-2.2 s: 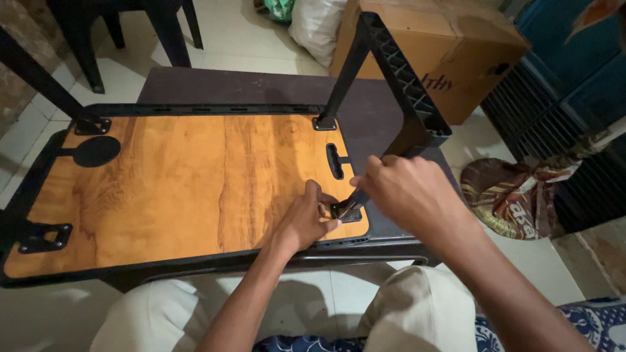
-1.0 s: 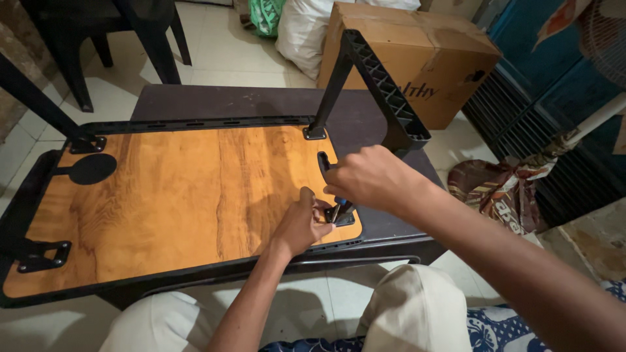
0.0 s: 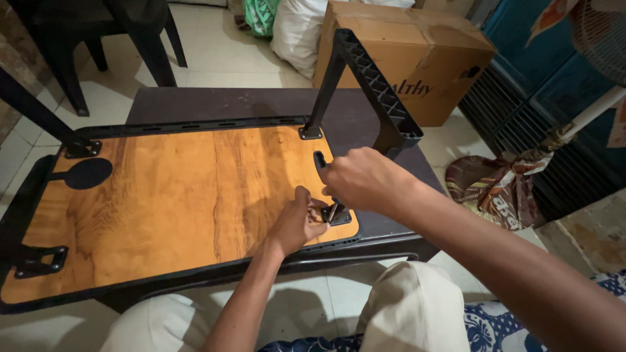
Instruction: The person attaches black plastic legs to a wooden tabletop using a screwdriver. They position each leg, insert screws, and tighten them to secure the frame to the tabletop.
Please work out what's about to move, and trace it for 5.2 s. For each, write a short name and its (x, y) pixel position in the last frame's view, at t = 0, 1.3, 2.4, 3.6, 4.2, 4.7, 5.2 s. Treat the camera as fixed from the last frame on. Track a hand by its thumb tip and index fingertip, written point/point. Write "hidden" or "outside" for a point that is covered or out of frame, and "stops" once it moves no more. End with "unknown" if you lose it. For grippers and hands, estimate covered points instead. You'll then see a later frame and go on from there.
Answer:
left hand: (328, 224)/(308, 202) (311, 215)/(303, 200) (346, 202)/(338, 187) (337, 202)/(342, 195) (312, 215)/(312, 201) (313, 232)/(306, 213) (313, 232)/(306, 214)
right hand: (330, 196)/(342, 183) (337, 197)/(339, 182) (346, 204)/(353, 191) (346, 201)/(344, 187) (346, 201)/(340, 189) (351, 203)/(332, 195) (346, 200)/(331, 189)

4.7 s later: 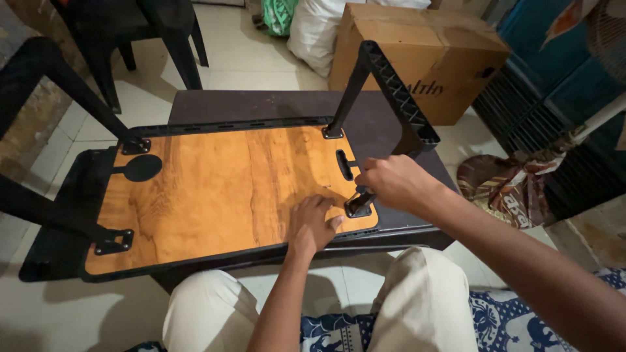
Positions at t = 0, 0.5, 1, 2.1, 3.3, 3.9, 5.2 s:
blue-handled screwdriver: (360, 191) (359, 186) (359, 185) (347, 176) (347, 179) (348, 180) (251, 233)
left hand: (340, 219)/(333, 202) (340, 218)/(333, 203) (339, 218)/(332, 202) (336, 219)/(331, 203) (334, 220)/(330, 205) (334, 218)/(329, 203) (263, 226)/(257, 235)
right hand: (375, 189)/(358, 183) (371, 188)/(357, 179) (373, 186)/(357, 177) (353, 158)/(344, 161) (350, 161)/(348, 161) (349, 164)/(350, 163) (381, 193)/(381, 189)

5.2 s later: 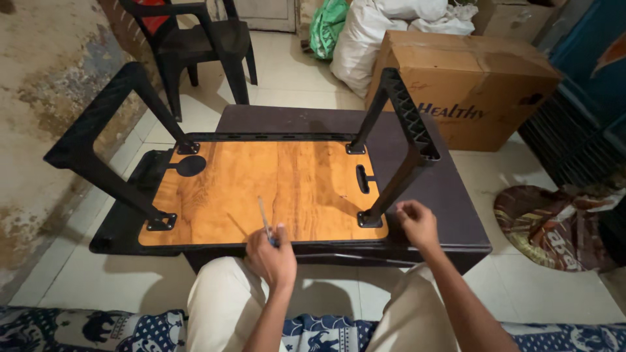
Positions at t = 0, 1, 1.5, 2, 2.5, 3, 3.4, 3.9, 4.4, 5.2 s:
wooden folding tabletop: (267, 189) (283, 180) (299, 173) (303, 158) (293, 157) (296, 159) (306, 157) (303, 161) stops
blue-handled screwdriver: (269, 233) (268, 223) (272, 188) (262, 160) (233, 164) (245, 198) (248, 190) (232, 221) (239, 214) (238, 222)
black plastic leg frame: (409, 117) (423, 136) (430, 154) (389, 174) (342, 185) (339, 177) (336, 176) (320, 190) stops
left hand: (281, 227)/(274, 235) (283, 228)/(272, 223) (282, 206)/(272, 197) (269, 180)/(263, 167) (248, 175)/(238, 175) (253, 210)/(247, 209) (257, 203)/(250, 199) (246, 218)/(241, 220) (259, 213)/(253, 211) (258, 223)/(247, 229)
right hand: (398, 210)/(399, 206) (374, 142)/(387, 124) (400, 157)/(413, 143) (391, 179)/(406, 168) (363, 206)/(372, 200) (361, 215)/(372, 201) (359, 221)/(372, 210) (311, 216)/(308, 210) (304, 211)/(297, 200) (295, 214)/(294, 215)

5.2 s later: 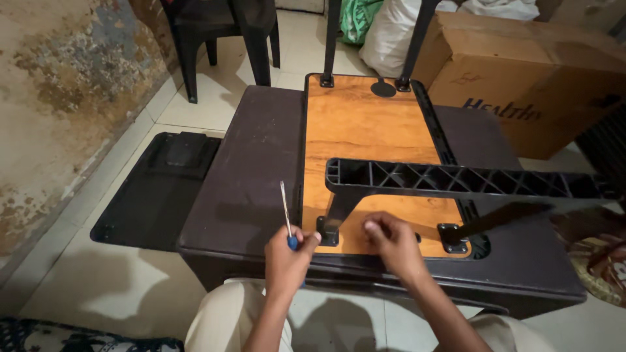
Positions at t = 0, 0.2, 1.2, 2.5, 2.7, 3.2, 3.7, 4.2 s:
blue-handled screwdriver: (291, 233) (302, 254) (289, 239) (290, 236) stops
left hand: (319, 236)/(303, 243) (327, 250)/(314, 258) (316, 239)/(300, 240) (316, 233)/(301, 238) (316, 234)/(301, 238) (317, 234)/(302, 238) (316, 236)/(300, 238) (310, 233)/(296, 232)
right hand: (367, 226)/(363, 226) (348, 251)/(346, 249) (354, 246)/(355, 243) (350, 253)/(345, 245) (349, 252)/(345, 245) (352, 253)/(346, 247) (354, 247)/(352, 239) (302, 294)/(310, 260)

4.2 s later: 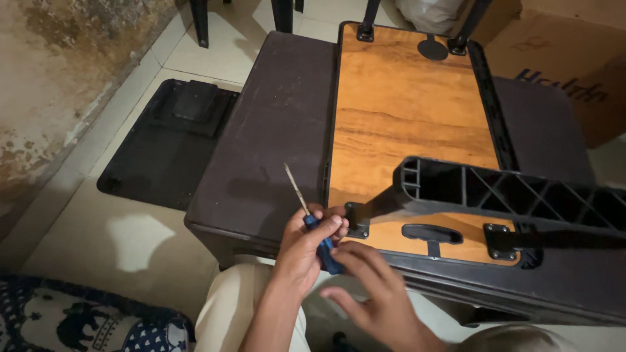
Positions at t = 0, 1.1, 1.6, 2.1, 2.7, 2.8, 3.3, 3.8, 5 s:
blue-handled screwdriver: (310, 219) (427, 230) (417, 227) (415, 226) (406, 232) (405, 234) (401, 234) (481, 249) (416, 171)
black plastic leg frame: (515, 194) (515, 194) (515, 194) (515, 194) (515, 194) (515, 194) (515, 194) (515, 194) (491, 80)
left hand: (336, 220)/(319, 217) (326, 226)/(332, 220) (327, 225)/(335, 221) (328, 224)/(336, 221) (332, 223)/(341, 219) (331, 225)/(341, 219) (352, 234)/(356, 231) (353, 229)/(346, 205) (354, 228)/(347, 205)
right hand: (325, 293)/(337, 256) (469, 225)/(486, 201) (452, 220)/(467, 196) (452, 219)/(465, 194) (433, 226)/(451, 199) (432, 227)/(449, 199) (416, 231)/(437, 201) (458, 207)/(460, 204) (384, 126)/(386, 129)

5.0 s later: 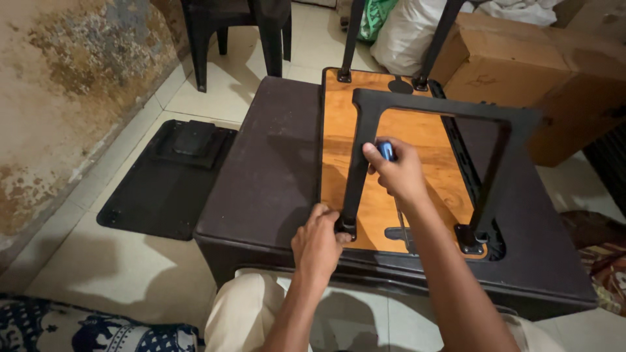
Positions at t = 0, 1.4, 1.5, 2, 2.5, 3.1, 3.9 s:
blue-handled screwdriver: (394, 181) (437, 229) (437, 230) (417, 230) (397, 248) (375, 255) (387, 250)
black plastic leg frame: (442, 108) (398, 141) stops
left hand: (346, 233)/(340, 214) (347, 234)/(335, 207) (347, 235)/(334, 209) (347, 241)/(335, 212) (349, 240)/(336, 210) (339, 207)/(329, 195) (335, 237)/(337, 202)
right hand: (365, 145)/(368, 149) (390, 208)/(400, 192) (389, 208)/(399, 192) (391, 215)/(400, 201) (380, 247)/(376, 233) (357, 253)/(357, 246) (362, 250)/(362, 244)

